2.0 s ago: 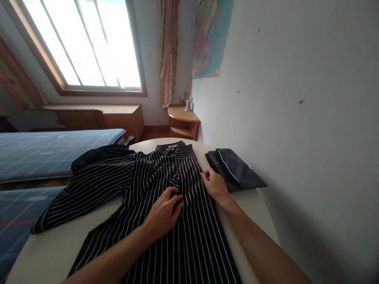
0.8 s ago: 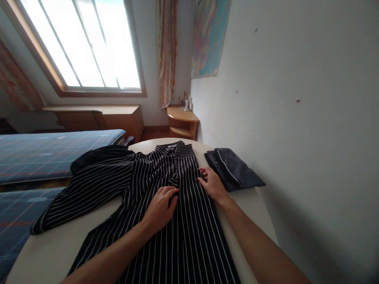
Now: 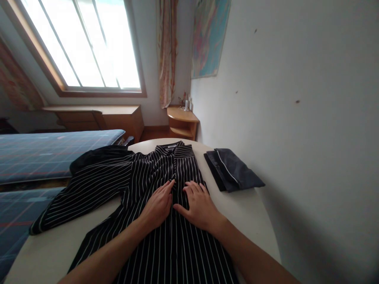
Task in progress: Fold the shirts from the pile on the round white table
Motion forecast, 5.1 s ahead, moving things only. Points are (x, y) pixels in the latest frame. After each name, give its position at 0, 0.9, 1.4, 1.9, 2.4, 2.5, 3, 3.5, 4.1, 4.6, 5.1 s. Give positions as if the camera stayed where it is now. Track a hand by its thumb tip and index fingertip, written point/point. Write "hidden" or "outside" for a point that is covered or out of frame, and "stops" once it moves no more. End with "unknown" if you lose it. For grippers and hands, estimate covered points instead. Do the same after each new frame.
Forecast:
left hand: (170, 195)/(176, 182) (165, 199)/(181, 184) (175, 172)/(175, 168) (180, 164)/(180, 162) (178, 167)/(178, 164) (178, 169)/(178, 164) (183, 177)/(182, 168) (188, 170)/(187, 163) (189, 182)/(188, 170) (186, 182)/(185, 173) (159, 160)/(156, 158)
right hand: (175, 205)/(182, 190) (176, 221)/(180, 224) (174, 220)/(179, 221) (176, 220)/(180, 221) (185, 198)/(183, 194) (192, 188)/(193, 179) (186, 186)/(188, 175) (185, 194)/(189, 178) (191, 165)/(190, 162) (191, 166)/(192, 162) unknown

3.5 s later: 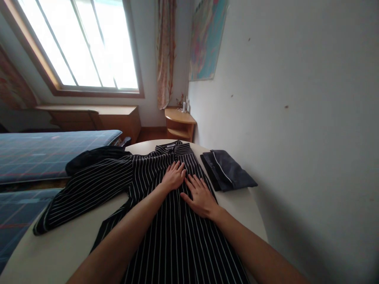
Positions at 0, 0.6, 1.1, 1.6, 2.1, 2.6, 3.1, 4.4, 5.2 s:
black shirt with white stripes: (171, 207) (168, 209) (168, 209) (167, 206) (166, 205) (165, 209) (166, 209) (164, 208) (162, 207)
left hand: (185, 171)/(184, 164) (186, 182)/(185, 171) (182, 182)/(181, 173) (156, 161)/(153, 159) (154, 162)/(153, 154) (151, 176)/(151, 168) (158, 183)/(164, 173) (94, 175)/(89, 169) (119, 177)/(121, 171)
right hand: (181, 193)/(185, 178) (187, 165)/(186, 163) (187, 166)/(188, 162) unknown

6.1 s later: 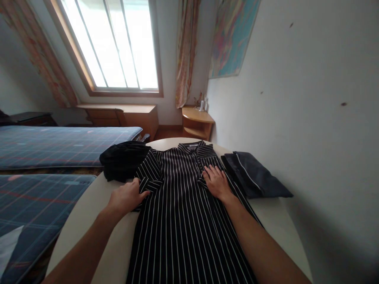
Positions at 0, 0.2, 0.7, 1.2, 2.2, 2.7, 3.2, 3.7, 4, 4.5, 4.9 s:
black shirt with white stripes: (186, 207) (186, 207) (189, 208) (190, 208) (190, 207) (189, 206) (189, 203) (189, 195) (188, 195) (189, 202) (191, 206)
left hand: (147, 189)/(139, 187) (150, 180)/(145, 178) (173, 194)/(176, 183) (161, 192)/(164, 170) (149, 184)/(156, 182) (153, 181)/(154, 181) (152, 181)/(156, 179) (152, 181)/(157, 176) (151, 181)/(156, 176) (153, 180)/(155, 177) (170, 184)/(169, 178)
right hand: (204, 172)/(205, 167) (204, 172)/(205, 167) (184, 192)/(178, 178) (209, 174)/(204, 172) (200, 175)/(197, 173) (199, 177)/(196, 173) (181, 165)/(182, 162) (168, 156)/(163, 154) (161, 154)/(158, 151) (176, 170)/(177, 161) (189, 185)/(192, 174)

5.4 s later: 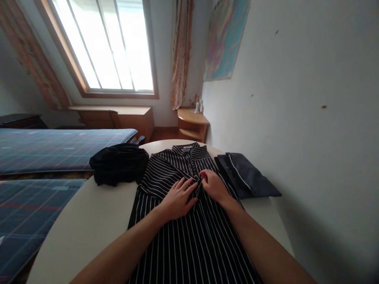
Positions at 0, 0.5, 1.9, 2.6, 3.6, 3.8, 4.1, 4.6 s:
black shirt with white stripes: (185, 207) (184, 205) (184, 205) (182, 205) (183, 203) (188, 202) (195, 203) (196, 206)
left hand: (196, 199)/(198, 183) (197, 200)/(196, 181) (175, 182)/(173, 171) (146, 183)/(145, 176) (155, 187)/(157, 182) (162, 187)/(162, 182) (174, 194)/(178, 187) (184, 209)/(185, 190)
right hand: (205, 178)/(199, 175) (202, 184)/(203, 182) (198, 182)/(194, 175) (187, 187)/(185, 183) (152, 166)/(155, 159) (159, 159)/(162, 152) (180, 159)/(183, 152) (190, 185)/(189, 175)

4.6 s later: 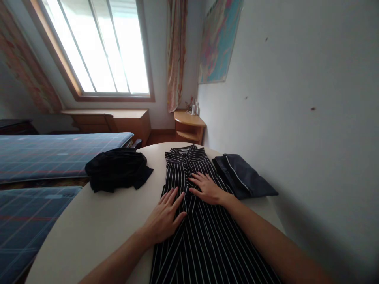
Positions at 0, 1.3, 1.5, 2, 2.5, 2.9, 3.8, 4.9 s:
black shirt with white stripes: (197, 210) (184, 203) (186, 204) (187, 206) (188, 207) (188, 206) (192, 206) (190, 197)
left hand: (184, 213)/(185, 193) (155, 229)/(166, 206) (166, 241)/(179, 205) (176, 264)/(199, 233) (181, 241)/(194, 217) (188, 279)/(197, 228) (185, 227)/(188, 203) (183, 227)/(189, 201)
right hand: (189, 189)/(188, 178) (181, 173)/(178, 172) (187, 169)/(184, 169) (191, 170)/(186, 170) (187, 173)/(185, 170) (187, 176)/(185, 176) (184, 167)/(186, 169) (173, 154)/(173, 152)

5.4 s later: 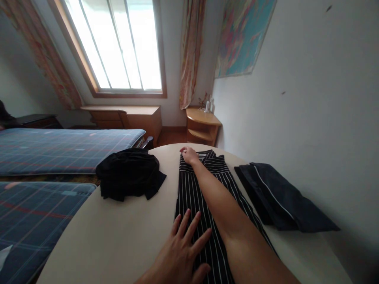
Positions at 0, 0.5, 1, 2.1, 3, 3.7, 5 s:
black shirt with white stripes: (212, 213) (212, 217) (214, 224) (207, 229) (211, 245) (213, 249) (212, 248)
right hand: (183, 153)/(180, 152) (177, 162)/(175, 161) (174, 174)/(178, 165) (199, 180)/(199, 171) (224, 236)/(213, 239) (229, 257)/(225, 262) outside/(218, 282)

